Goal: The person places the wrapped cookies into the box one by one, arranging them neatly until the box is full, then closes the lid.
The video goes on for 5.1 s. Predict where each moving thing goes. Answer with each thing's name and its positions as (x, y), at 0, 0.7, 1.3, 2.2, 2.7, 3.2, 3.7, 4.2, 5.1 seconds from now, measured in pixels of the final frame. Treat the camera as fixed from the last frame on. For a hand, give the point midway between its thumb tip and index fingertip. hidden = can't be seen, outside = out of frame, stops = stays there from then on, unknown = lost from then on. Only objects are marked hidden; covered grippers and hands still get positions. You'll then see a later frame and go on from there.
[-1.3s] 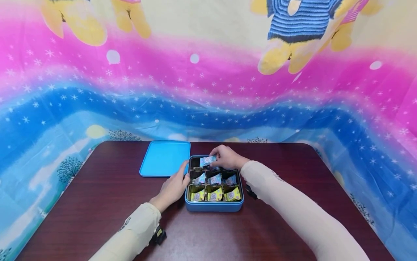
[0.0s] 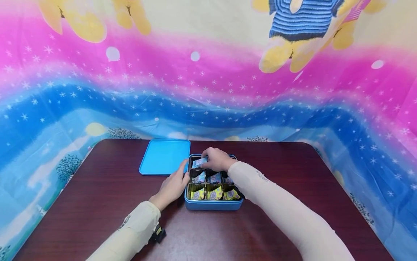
left hand: (190, 166) (191, 165) (191, 166) (191, 166) (191, 166) (191, 165) (188, 165) (178, 162) (158, 155)
right hand: (202, 163) (200, 164) (200, 165) (202, 162) (206, 161) (212, 158) (221, 158) (230, 159) (224, 160)

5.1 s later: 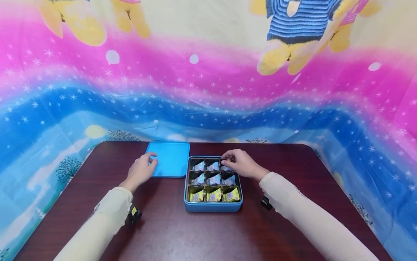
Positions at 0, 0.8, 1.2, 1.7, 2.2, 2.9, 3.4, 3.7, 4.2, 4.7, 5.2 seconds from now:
blue square tin lid: (166, 159) (166, 159) (166, 159) (164, 159) (159, 158) (159, 146) (179, 147) (191, 149) (203, 156) (209, 156) (215, 148)
left hand: (158, 157) (146, 157) (143, 157) (142, 164) (134, 165) (135, 150) (154, 149) (166, 151) (178, 154) (184, 157) (191, 153)
right hand: (223, 162) (218, 159) (217, 160) (216, 160) (215, 161) (211, 160) (214, 147) (219, 145) (227, 149) (235, 150) (244, 149)

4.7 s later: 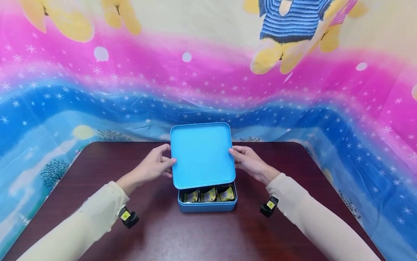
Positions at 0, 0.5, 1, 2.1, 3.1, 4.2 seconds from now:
blue square tin lid: (203, 155) (209, 148) (214, 160) (209, 172) (208, 176) (208, 178)
left hand: (178, 157) (185, 153) (184, 161) (184, 166) (186, 174) (186, 175)
right hand: (229, 149) (238, 148) (237, 150) (235, 167) (231, 170) (231, 173)

